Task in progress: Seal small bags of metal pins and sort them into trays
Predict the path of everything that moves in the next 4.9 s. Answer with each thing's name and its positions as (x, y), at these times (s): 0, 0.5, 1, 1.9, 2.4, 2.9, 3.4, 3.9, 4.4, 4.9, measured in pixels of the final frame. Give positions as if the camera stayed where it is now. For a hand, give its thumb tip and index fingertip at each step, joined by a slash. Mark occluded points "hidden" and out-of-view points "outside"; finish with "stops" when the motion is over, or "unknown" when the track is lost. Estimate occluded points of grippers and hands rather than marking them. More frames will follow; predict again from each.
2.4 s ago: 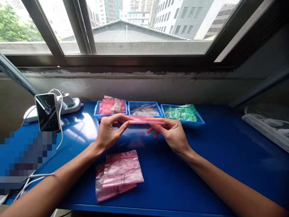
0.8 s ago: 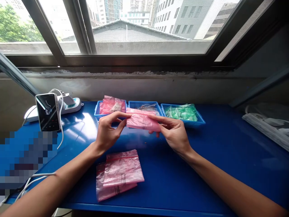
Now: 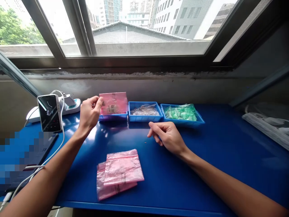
pink zip bag of pins: (123, 167) (123, 167) (124, 156) (140, 123) (141, 122) (142, 121) (146, 122) (142, 119) (141, 118) (144, 121)
left hand: (105, 99)/(104, 108) (112, 108)/(114, 110) (123, 114)/(125, 119) (131, 118)/(128, 124) (133, 120)/(130, 126) (131, 119)/(131, 123) (129, 121)/(135, 116) (133, 118)/(128, 127) (133, 118)/(131, 124) (127, 120)/(132, 118)
right hand: (148, 122)/(149, 138) (143, 152)/(134, 150) (139, 146)/(138, 150) (148, 125)/(149, 130) (148, 122)/(146, 125) (148, 122)/(146, 125) (156, 125)/(153, 119) (150, 122)/(150, 131) (149, 122)/(148, 128) (154, 124)/(148, 119)

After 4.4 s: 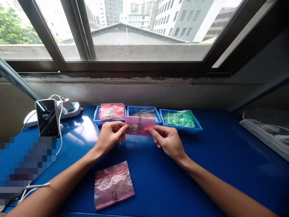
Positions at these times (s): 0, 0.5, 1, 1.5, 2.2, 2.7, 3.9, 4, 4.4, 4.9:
pink zip bag of pins: (140, 126) (143, 129) (113, 110) (115, 112) (110, 111) stops
pink zip bag of pins: (114, 185) (114, 185) (114, 185) (114, 185) (114, 182) (112, 184) (137, 131) (136, 129) (137, 128) (140, 127)
left hand: (131, 125)/(129, 131) (125, 127)/(131, 124) (105, 108)/(103, 116) (115, 116)/(117, 114) (113, 114)/(117, 112) (119, 119)/(122, 122) (135, 130)/(128, 133) (133, 128)/(128, 131) (130, 126)/(126, 133) (124, 127)/(130, 124)
right hand: (147, 129)/(147, 134) (152, 131)/(147, 125) (148, 132)/(146, 146) (142, 143)/(141, 153) (128, 176)/(126, 174) (126, 189)/(122, 183) (145, 130)/(144, 137) (144, 131)/(146, 140) (146, 129)/(146, 134) (149, 129)/(146, 123)

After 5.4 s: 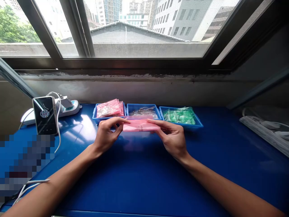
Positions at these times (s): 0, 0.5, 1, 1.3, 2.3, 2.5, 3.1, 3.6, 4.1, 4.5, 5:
pink zip bag of pins: (140, 125) (139, 128) (140, 124) (139, 124) (110, 108) stops
left hand: (125, 124)/(130, 124) (130, 124)/(122, 134) (127, 125)/(127, 126) (125, 123)/(127, 123) (101, 103)/(97, 109) (98, 104)/(95, 109) (49, 127)/(36, 118) (54, 127)/(43, 120) (54, 128)/(44, 120) (52, 128)/(44, 120) (48, 128)/(42, 120)
right hand: (151, 125)/(147, 124) (150, 124)/(156, 139) (148, 125)/(146, 127) (151, 128)/(147, 120) (145, 129)/(143, 137) (145, 131)/(143, 139) (143, 132)/(141, 140) (142, 133)/(140, 142) (142, 134)/(141, 142) (142, 134)/(140, 143) (141, 136)/(140, 145)

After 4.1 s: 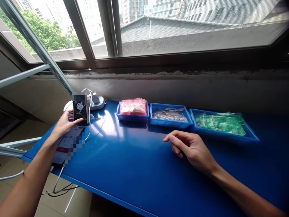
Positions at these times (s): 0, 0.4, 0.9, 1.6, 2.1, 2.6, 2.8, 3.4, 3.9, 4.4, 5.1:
bunch of green bags: (221, 123) (221, 123) (221, 123) (221, 123) (221, 123) (221, 123) (221, 123) (221, 123) (221, 123) (221, 123) (225, 129)
left hand: (85, 118)/(78, 111) (84, 118)/(78, 111) (81, 118)/(76, 111) (128, 136)/(126, 145) (181, 131)/(184, 132) (166, 144)/(165, 148) (167, 145)/(165, 149) (167, 146)/(164, 150) (167, 147)/(164, 150) (167, 146)/(166, 150) (167, 147)/(167, 150)
right hand: (168, 135)/(165, 143) (167, 135)/(164, 144) (166, 137)/(163, 146) (165, 138)/(162, 146) (217, 106)/(208, 114) (171, 143)/(173, 147) (172, 146)/(175, 150) (171, 147)/(176, 151) (171, 147)/(176, 152) (208, 112)/(204, 116) (225, 115)/(223, 117)

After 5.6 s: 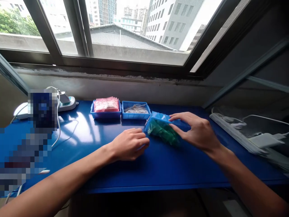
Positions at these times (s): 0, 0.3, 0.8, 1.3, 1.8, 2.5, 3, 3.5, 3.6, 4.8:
blue plastic tray: (165, 124) (167, 123) (172, 127) (177, 124) (184, 126) (165, 111) stops
blue plastic tray: (136, 110) (136, 110) (136, 110) (136, 110) (136, 110) (136, 110) (136, 110) (138, 111) (138, 113) (146, 119)
bunch of green bags: (163, 132) (163, 136) (163, 142) stops
bunch of clear bags: (136, 109) (136, 109) (136, 109) (136, 109) (136, 109) (136, 109) (136, 109) (138, 113) (139, 115) (141, 132)
left hand: (147, 145)/(144, 148) (147, 151)/(147, 153) (147, 149)/(146, 152) (142, 136)/(140, 141) (141, 134)/(144, 131) (141, 133)/(142, 133) (141, 134)/(142, 135) (135, 125)/(137, 129) (134, 124)/(137, 128) (144, 148)/(141, 152)
right hand: (171, 123)/(169, 122) (173, 123)/(168, 114) (174, 132)/(169, 118) (180, 130)/(177, 117) (186, 129)/(185, 118) (163, 104)/(162, 108) (139, 100)/(136, 101) (142, 103)/(141, 105) (143, 105)/(142, 106) (151, 126)/(155, 124)

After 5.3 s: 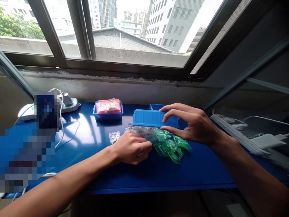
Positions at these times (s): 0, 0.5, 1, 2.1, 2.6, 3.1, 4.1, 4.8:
blue plastic tray: (155, 119) (141, 97) (138, 103) (139, 114) stops
blue plastic tray: (108, 113) (108, 113) (108, 113) (109, 113) (107, 118) (110, 116) (110, 104) (113, 108)
stack of pink bags: (109, 108) (109, 108) (109, 108) (109, 109) (111, 122) (113, 135) stops
left hand: (148, 148)/(146, 152) (147, 148)/(144, 152) (147, 148)/(144, 151) (147, 151)/(146, 154) (108, 120)/(111, 124) (103, 118)/(103, 114) (98, 110)/(98, 106) (103, 101)/(103, 103)
right hand: (162, 127)/(165, 124) (145, 90)/(145, 90) (139, 96)/(139, 97) (110, 102)/(110, 104) (110, 109)/(110, 109) (129, 113)/(127, 112) (157, 113)/(153, 115) (165, 115)/(162, 117)

